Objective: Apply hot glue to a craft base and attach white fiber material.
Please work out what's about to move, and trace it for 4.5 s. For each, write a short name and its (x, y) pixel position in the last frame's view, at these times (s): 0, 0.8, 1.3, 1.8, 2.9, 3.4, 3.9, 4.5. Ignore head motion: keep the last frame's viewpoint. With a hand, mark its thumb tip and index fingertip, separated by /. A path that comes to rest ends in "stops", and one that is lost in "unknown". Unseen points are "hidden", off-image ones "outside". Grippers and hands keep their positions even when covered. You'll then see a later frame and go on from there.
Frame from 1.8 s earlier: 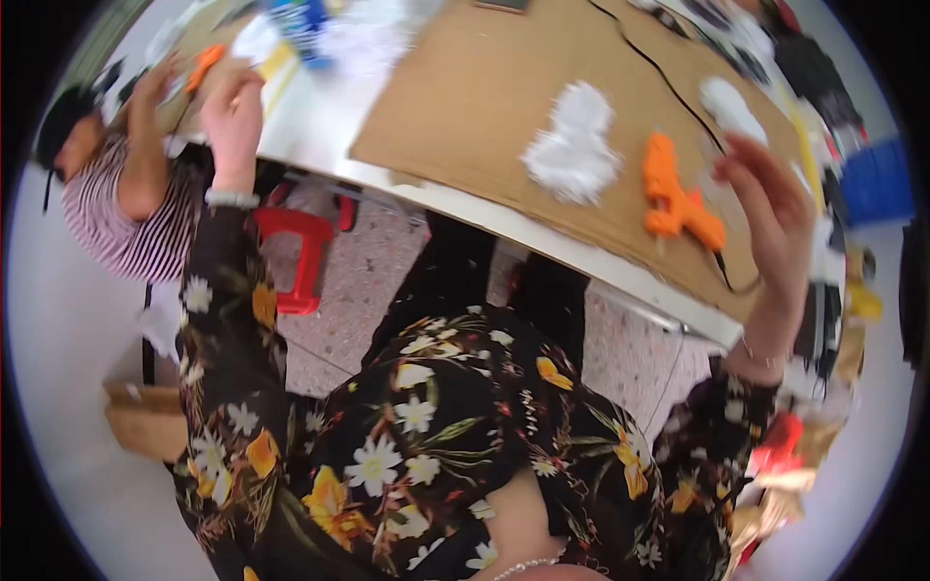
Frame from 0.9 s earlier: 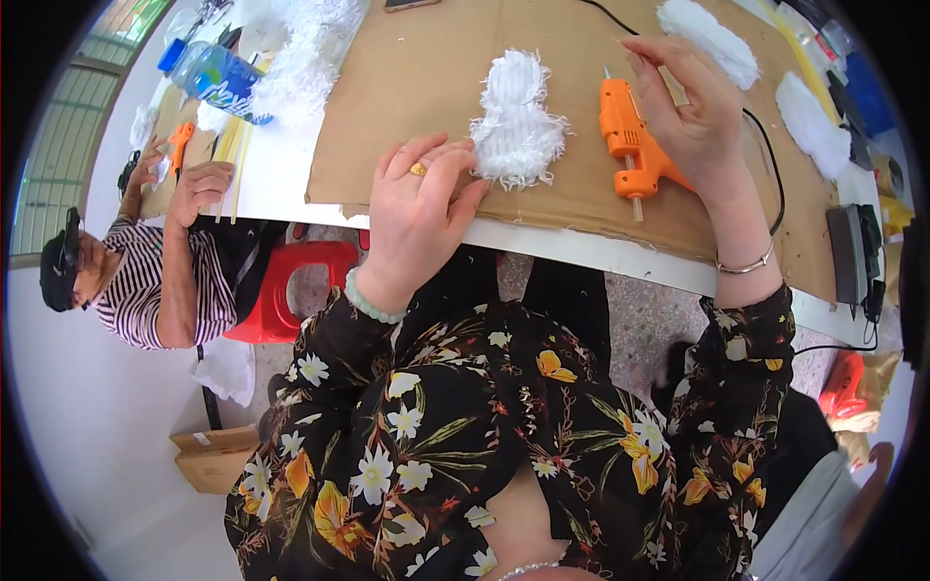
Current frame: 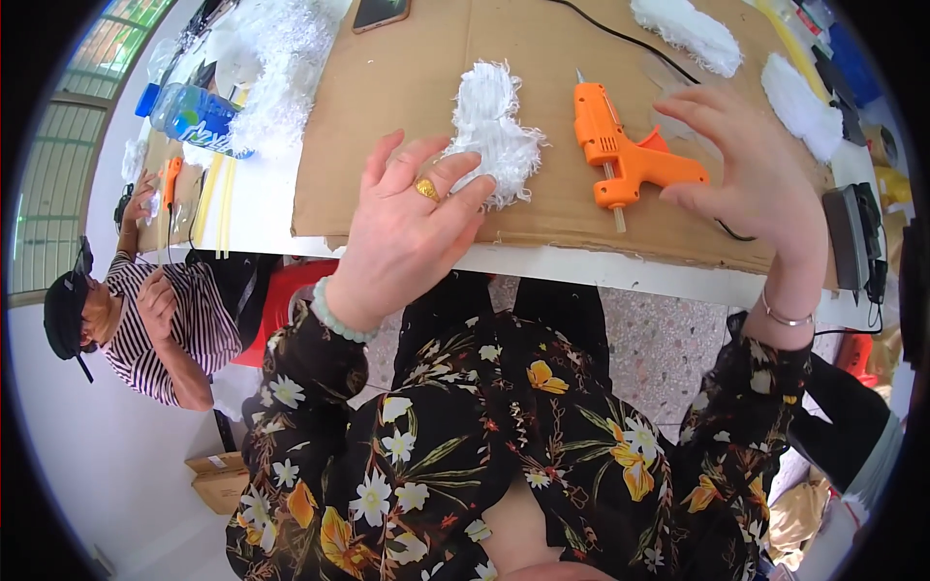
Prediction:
orange hot glue gun: (618, 154) (650, 148) (730, 118) (626, 106) (608, 44) (645, 65) (652, 71) (660, 88)
white fringed fabric piece: (493, 135) (493, 135) (514, 144) (466, 151) (497, 155) (497, 141) (503, 160) (482, 148)
left hand: (467, 215)/(486, 184) (517, 113)/(528, 74) (449, 88)/(445, 81) (402, 116)/(394, 83) (459, 126)/(486, 115) (473, 122)/(495, 102) (463, 149)/(503, 121) (456, 126)/(480, 93)
right hand: (689, 187)/(670, 105) (705, 181)/(675, 134) (811, 201)/(708, 127) (669, 123)/(612, 134) (680, 78)/(637, 95) (703, 113)/(658, 113) (710, 111)/(654, 111) (713, 132)/(653, 120)

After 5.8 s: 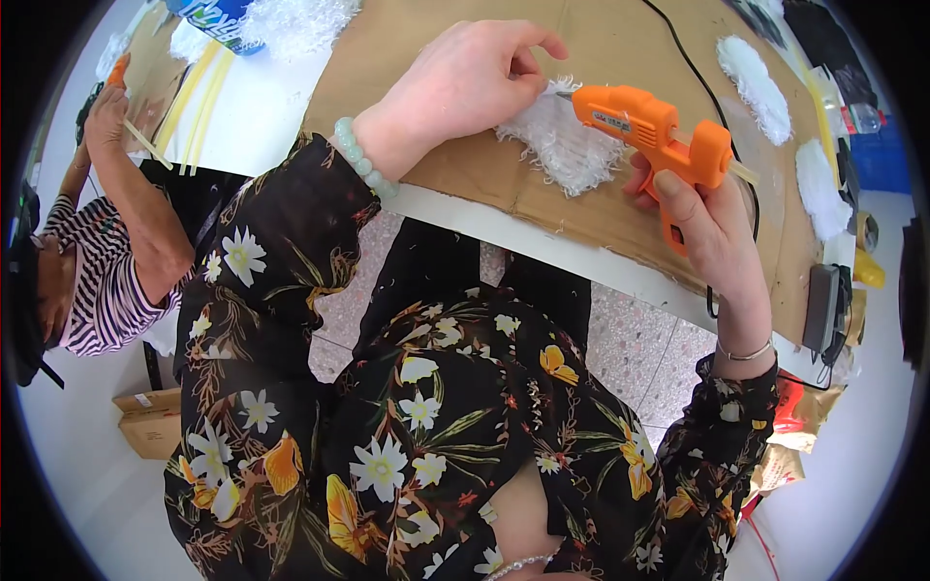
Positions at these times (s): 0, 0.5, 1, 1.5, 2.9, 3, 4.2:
orange hot glue gun: (657, 137) (642, 136) (650, 140) (674, 140) (734, 140) (728, 137) (494, 47)
white fringed fabric piece: (555, 134) (543, 135) (548, 136) (549, 134) (538, 120) (538, 120) (532, 129)
left hand: (530, 76)/(550, 53) (523, 73)/(542, 51) (529, 77)/(551, 57) (523, 86)/(543, 67) (401, 54)/(416, 23) (406, 82)/(414, 50) (540, 240)/(539, 168)
right hand: (658, 174)/(639, 162) (644, 179)/(632, 165) (651, 181)/(642, 171) (681, 176)/(661, 166) (768, 164)/(707, 141) (763, 164)/(702, 143) (518, 92)/(519, 38)

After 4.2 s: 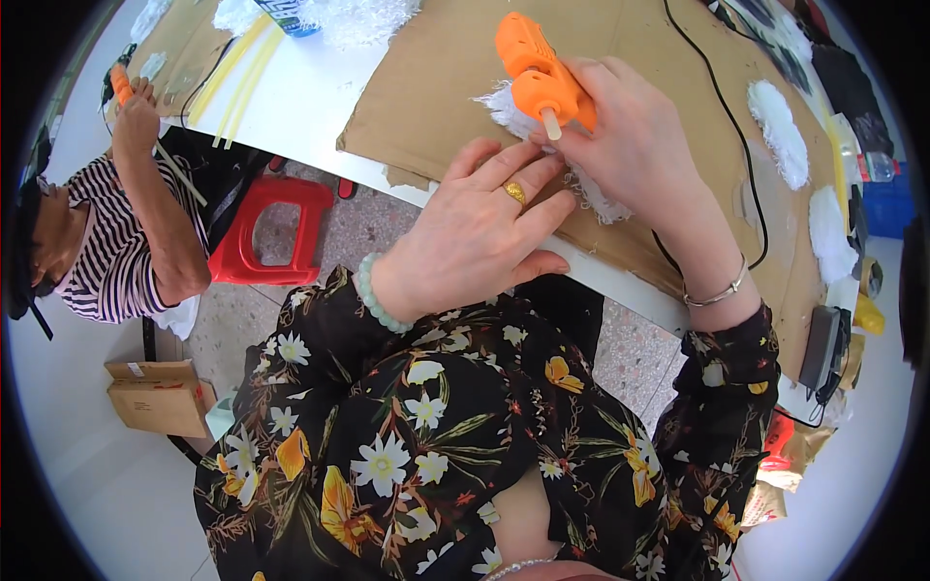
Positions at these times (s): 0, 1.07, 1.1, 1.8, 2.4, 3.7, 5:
orange hot glue gun: (539, 76) (579, 68) (590, 65) (653, 200) (633, 192) (637, 179) (667, 203)
white fringed fabric piece: (564, 157) (579, 152) (580, 155) (568, 182) (570, 183) (574, 187) (581, 188)
left hand: (560, 260)/(567, 194) (558, 244)/(570, 192) (558, 244)/(570, 191) (493, 119)/(527, 109) (495, 122)/(536, 121) (501, 123)/(541, 116) (531, 164)/(557, 119)
right hand: (556, 121)/(563, 70) (582, 110)/(598, 68) (589, 108)/(604, 66) (649, 253)/(640, 229) (629, 241)/(628, 221) (633, 226)/(638, 214) (669, 250)/(678, 234)

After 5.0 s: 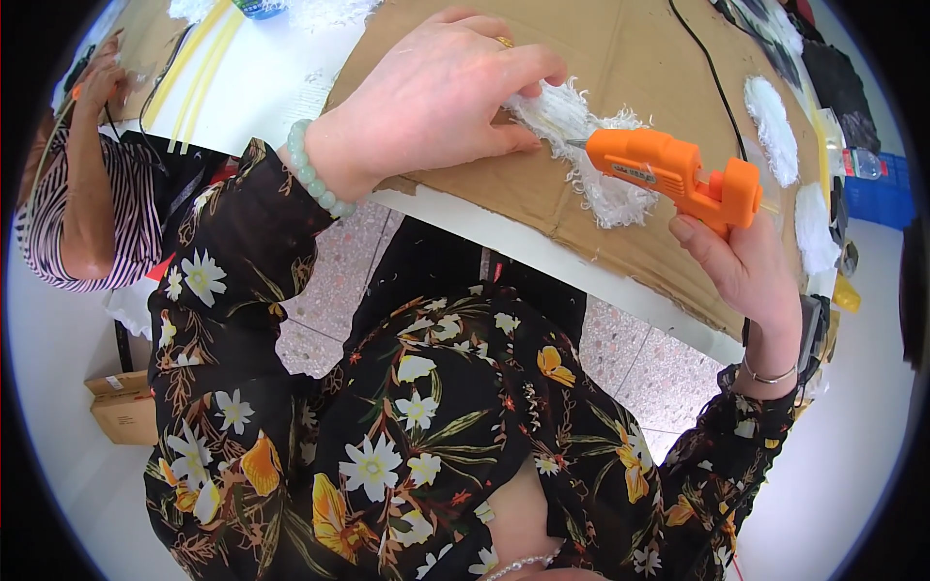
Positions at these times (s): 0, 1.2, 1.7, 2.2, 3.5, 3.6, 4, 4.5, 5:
orange hot glue gun: (676, 173) (748, 131) (732, 130) (715, 92) (548, 33) (548, 26) (533, 33) (558, 36) (721, 116)
white fringed fabric piece: (580, 154) (580, 142) (563, 126) (573, 129) (576, 145) (578, 143) (576, 145) (579, 145) (583, 143)
left hand: (523, 126)/(553, 75) (546, 98)/(554, 59) outside (531, 153)/(548, 104) (538, 205)/(548, 150) (538, 204)/(549, 152) (541, 205)/(549, 157) (541, 203)/(550, 158) (530, 202)/(549, 154)
right hand: (679, 225)/(688, 208) (756, 151)/(720, 162) (745, 148)/(706, 157) (702, 115)/(670, 100) (565, 70)/(575, 25) (560, 68)/(573, 19) (552, 69)/(562, 25) (565, 78)/(585, 30) (707, 170)/(699, 136)

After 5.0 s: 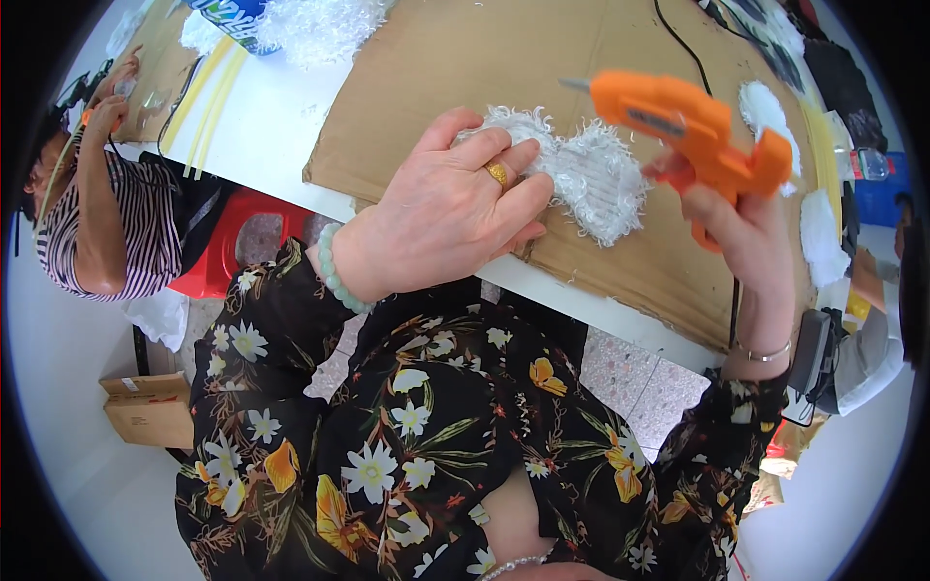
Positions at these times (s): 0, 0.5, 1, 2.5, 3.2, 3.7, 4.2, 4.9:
orange hot glue gun: (695, 134) (664, 174) (654, 172) (689, 129) (645, 122) (652, 122) (652, 70) (617, 80)
white fringed fabric piece: (568, 168) (569, 169) (568, 172) (573, 169) (543, 163) (542, 169) (566, 177) (538, 172)
left hand: (519, 227)/(533, 183) (521, 224)/(533, 182) (518, 228)/(531, 185) (518, 210)/(517, 192) (505, 118)/(511, 82) (535, 127)/(547, 103) (519, 179)/(550, 154) (487, 164)/(508, 90)
right hand: (682, 189)/(675, 155) (652, 229)/(657, 216) (644, 222)/(654, 206) (663, 187)/(660, 170) (623, 135)/(592, 128) (636, 128)/(603, 114) (627, 72)/(602, 65) (578, 103)/(566, 89)

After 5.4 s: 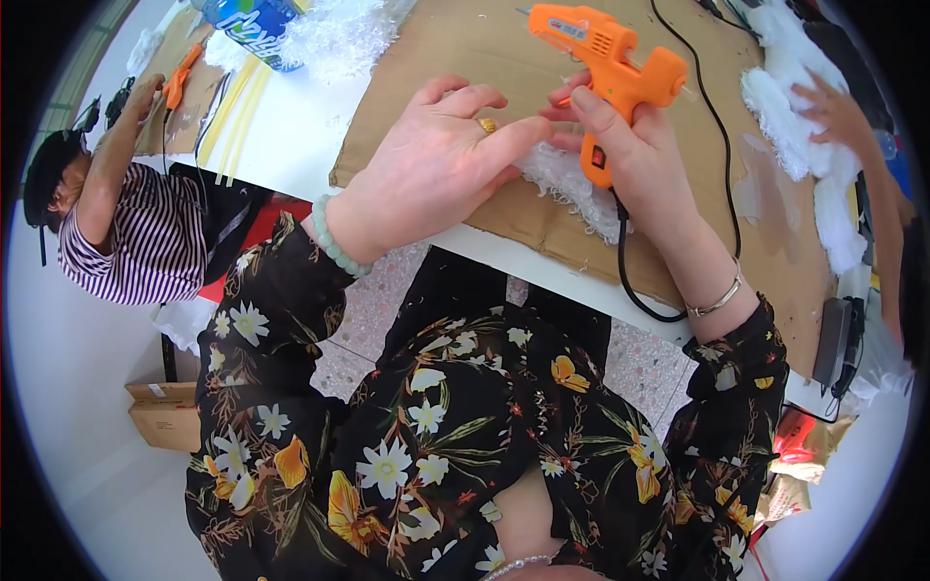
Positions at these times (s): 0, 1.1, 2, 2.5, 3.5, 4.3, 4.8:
orange hot glue gun: (610, 70) (628, 148) (614, 136) (613, 149) (737, 129) (722, 125) (720, 127)
white fringed fabric piece: (561, 176) (555, 165) (556, 162) (557, 171) (577, 158) stops
left hand: (508, 168)/(546, 125) (483, 111)/(479, 114) (488, 110)/(485, 112) (490, 110)/(482, 109) (525, 99)/(517, 89) (504, 203)/(501, 118) (499, 224)/(479, 135)
right hand: (577, 94)/(562, 84) (632, 207)/(622, 183) (616, 182)/(623, 178) (615, 198)/(623, 188) (752, 143)/(715, 151) (735, 136)/(697, 143) (734, 138)/(694, 142)

